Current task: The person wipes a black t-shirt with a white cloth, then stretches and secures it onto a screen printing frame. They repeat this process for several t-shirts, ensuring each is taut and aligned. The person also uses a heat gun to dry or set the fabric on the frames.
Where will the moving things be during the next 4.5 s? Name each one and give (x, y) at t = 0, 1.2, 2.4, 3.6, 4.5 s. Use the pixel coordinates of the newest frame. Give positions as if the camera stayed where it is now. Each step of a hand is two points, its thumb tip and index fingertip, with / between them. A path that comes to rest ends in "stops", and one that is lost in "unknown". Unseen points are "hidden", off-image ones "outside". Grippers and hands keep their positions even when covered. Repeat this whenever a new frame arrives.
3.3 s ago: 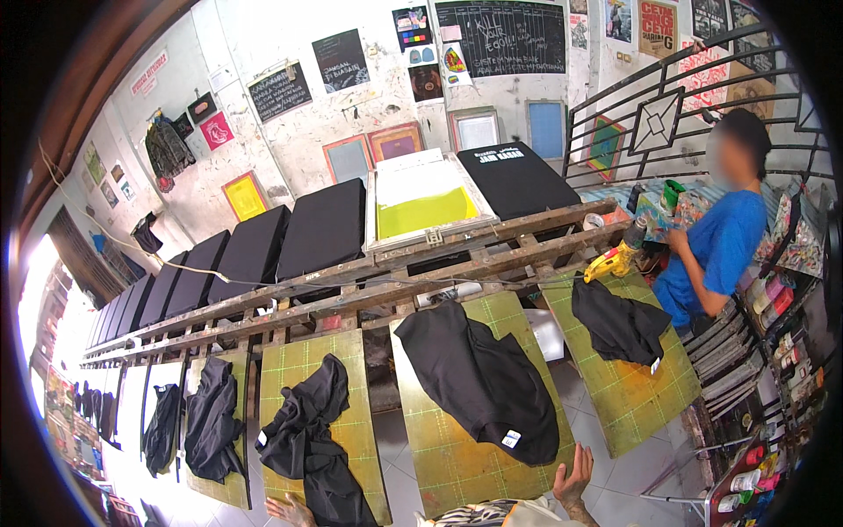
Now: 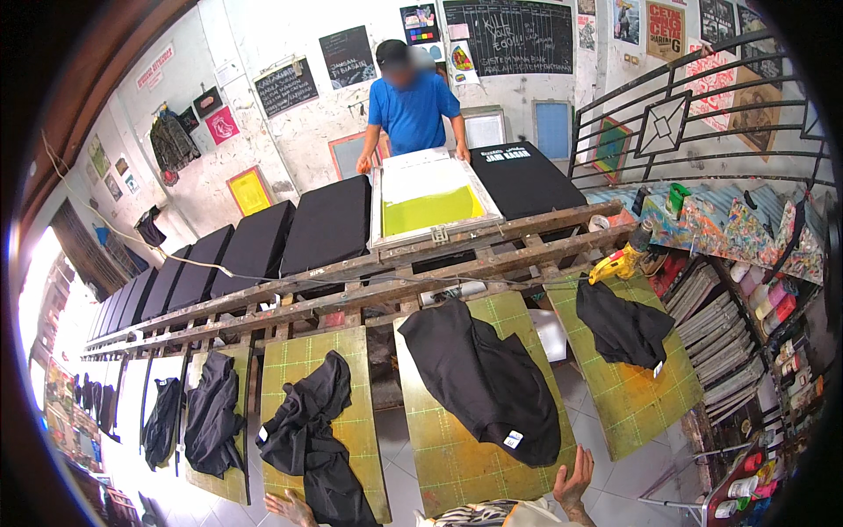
yellow heat gun: (620, 262) (620, 262) (620, 262) (620, 262) (607, 249)
right hand: (563, 468)/(582, 448) (564, 468)/(582, 449) (562, 470)/(580, 450) (657, 497)/(652, 492) (697, 361)/(692, 361)

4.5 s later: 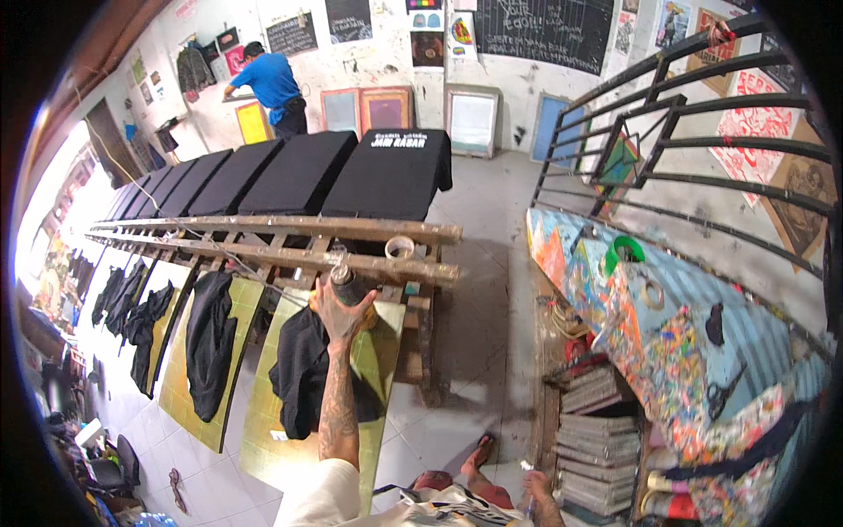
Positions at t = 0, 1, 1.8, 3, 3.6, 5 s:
yellow heat gun: (346, 287) (531, 104) (514, 85) (424, 124) stops
grey power cord: (250, 273) (250, 273) (416, 115) (396, 139) (396, 144) (391, 148)
left hand: (373, 295)/(330, 275) (550, 74)/(529, 83) (434, 109)/(428, 124) (402, 131)/(408, 134) (401, 135)/(407, 138) (397, 140)/(403, 142)
right hand: (528, 477)/(528, 471) (518, 133)/(517, 112) (509, 88)/(505, 90) (428, 119)/(412, 119) stops

